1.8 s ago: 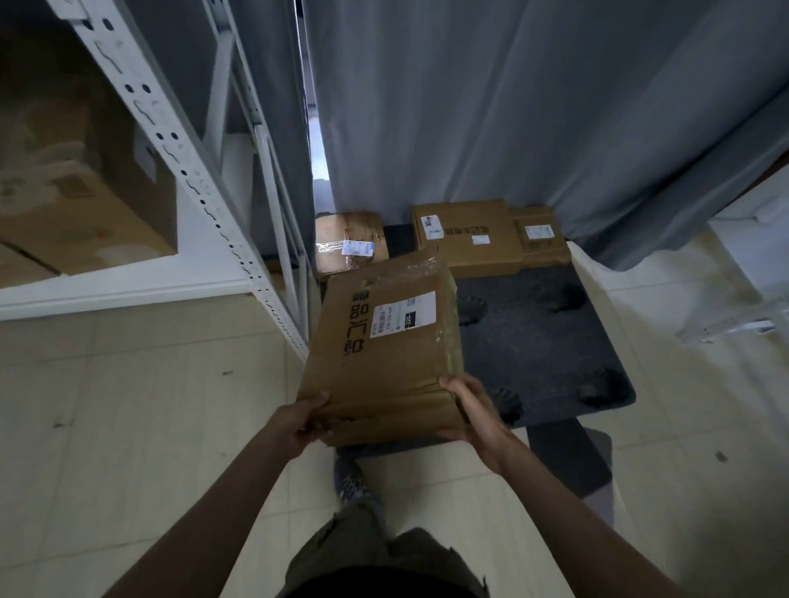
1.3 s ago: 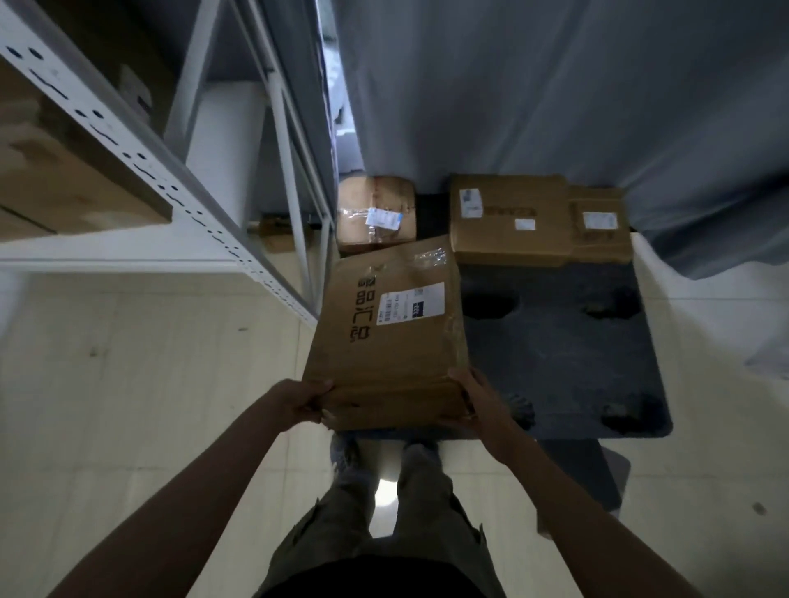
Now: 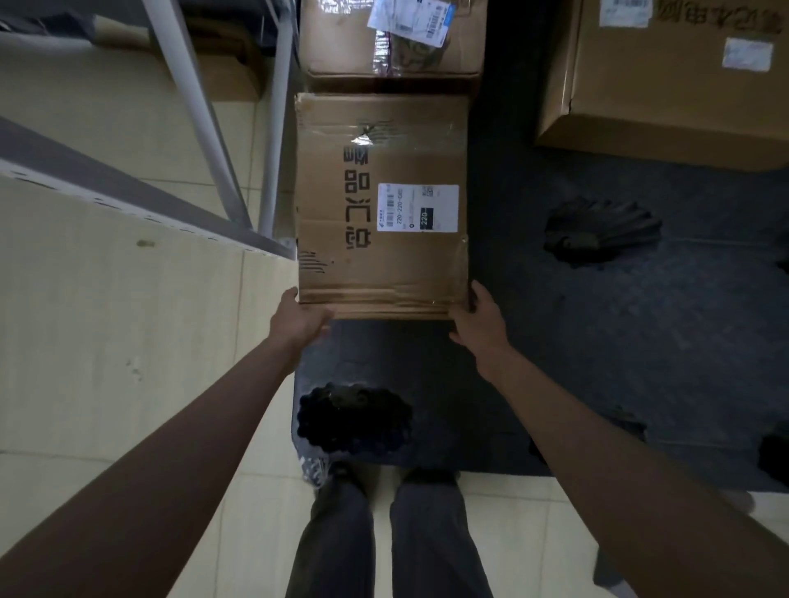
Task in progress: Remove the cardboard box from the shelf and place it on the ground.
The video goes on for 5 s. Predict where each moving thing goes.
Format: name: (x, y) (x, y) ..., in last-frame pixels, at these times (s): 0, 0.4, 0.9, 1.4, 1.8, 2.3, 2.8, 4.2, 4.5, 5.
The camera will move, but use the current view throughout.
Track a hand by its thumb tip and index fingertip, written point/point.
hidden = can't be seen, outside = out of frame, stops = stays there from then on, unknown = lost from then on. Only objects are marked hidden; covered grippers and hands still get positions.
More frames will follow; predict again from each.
cardboard box with black Chinese lettering: (382, 206) (378, 205) (356, 231) stops
left hand: (332, 311)/(306, 292) (300, 316)/(280, 289) unknown
right hand: (452, 304)/(475, 281) (458, 328)/(448, 312) (525, 587)/(502, 544) unknown

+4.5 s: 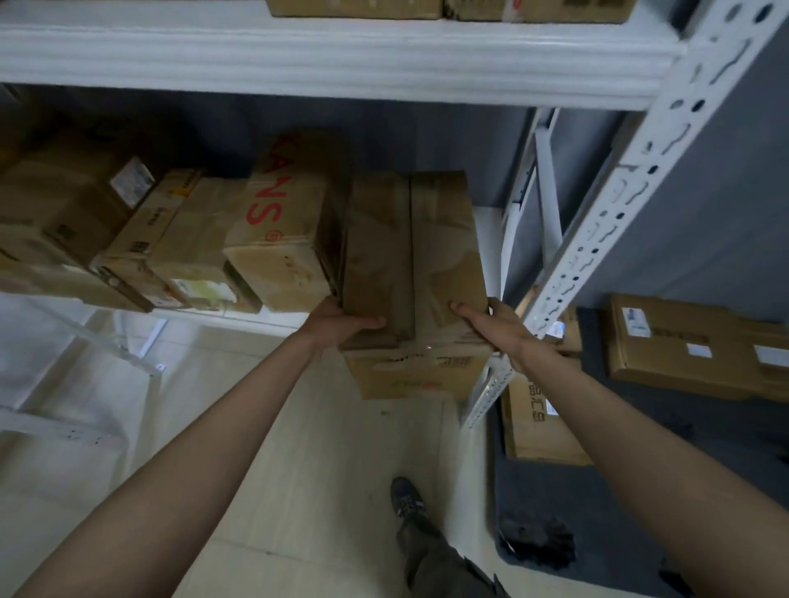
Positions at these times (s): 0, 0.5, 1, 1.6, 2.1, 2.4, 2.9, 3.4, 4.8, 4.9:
cardboard box with green recycling marks: (413, 290) (419, 447) outside outside outside outside outside outside outside outside
left hand: (387, 320)/(367, 307) (398, 538)/(338, 472) outside outside outside outside outside outside outside outside
right hand: (451, 301)/(470, 301) (462, 528)/(478, 488) outside outside outside outside outside outside outside outside

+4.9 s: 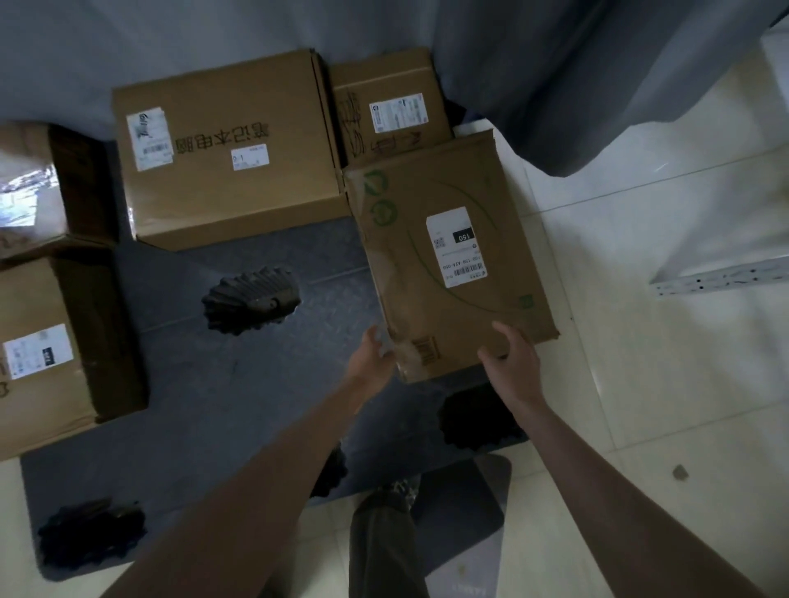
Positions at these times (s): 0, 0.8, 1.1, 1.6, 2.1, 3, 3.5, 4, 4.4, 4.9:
left hand: (393, 350)/(374, 323) outside unknown
right hand: (480, 346)/(493, 321) outside unknown

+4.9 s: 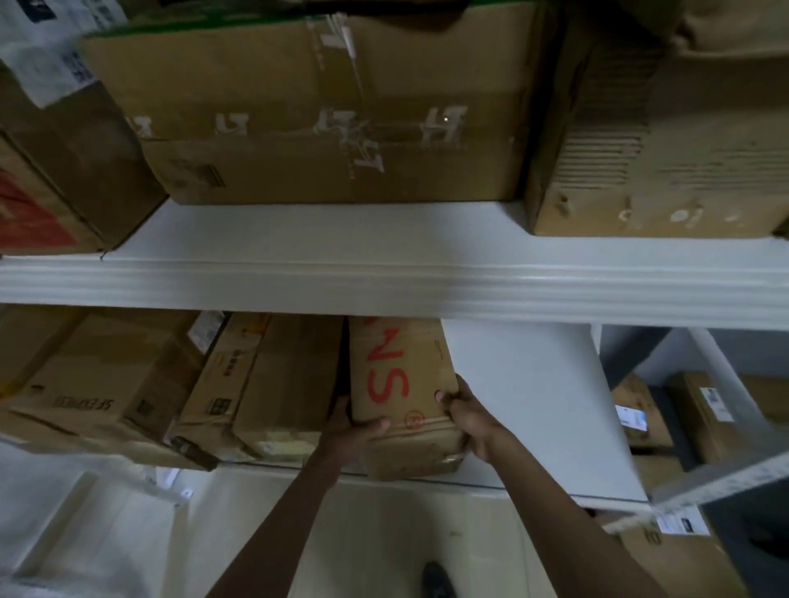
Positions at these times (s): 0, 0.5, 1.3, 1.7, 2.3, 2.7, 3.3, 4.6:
cardboard box with red KANS lettering: (404, 395) (450, 405) (410, 402) (414, 407) (532, 536) outside outside outside
left hand: (388, 425)/(366, 393) (470, 464)/(412, 405) (418, 435)/(363, 394) (410, 446)/(365, 405) outside/(459, 526) outside outside outside
right hand: (441, 392)/(436, 379) (506, 432)/(496, 427) (478, 447)/(470, 469) (480, 451)/(468, 469) outside outside outside outside

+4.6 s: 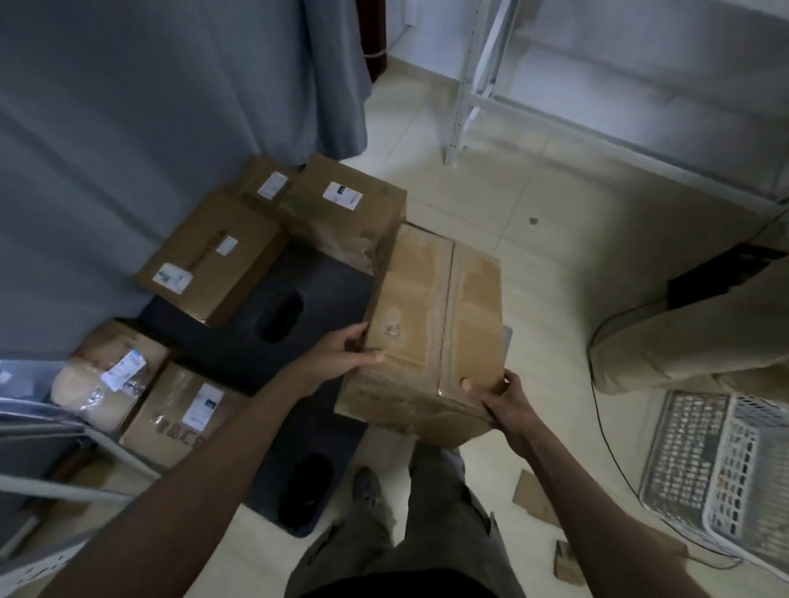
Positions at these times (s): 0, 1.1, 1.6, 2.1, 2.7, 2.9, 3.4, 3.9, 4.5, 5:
cardboard box with red KANS lettering: (432, 333) (414, 259) stops
left hand: (386, 352)/(380, 321) (363, 275)/(366, 263) (389, 284)/(382, 279) (324, 312)/(318, 306) outside outside unknown
right hand: (462, 382)/(490, 366) (416, 294)/(436, 279) (426, 286)/(431, 281) (371, 274)/(369, 267) (34, 563)/(20, 554) outside outside unknown

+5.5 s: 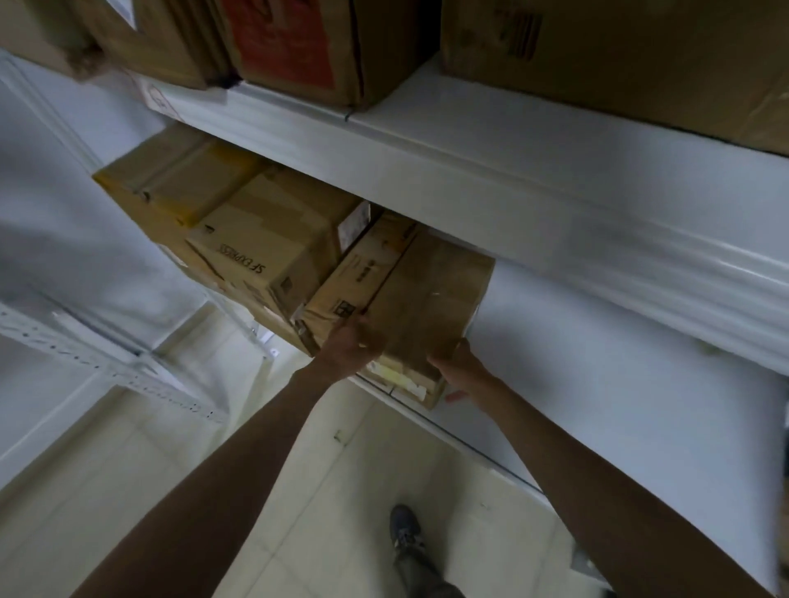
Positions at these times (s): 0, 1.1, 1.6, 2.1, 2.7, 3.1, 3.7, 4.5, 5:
small cardboard box with yellow-green label: (425, 318) (485, 523) outside outside outside outside outside outside outside
left hand: (381, 347)/(368, 319) (447, 584)/(445, 538) outside outside unknown
right hand: (428, 352)/(451, 340) outside/(525, 590) outside outside unknown

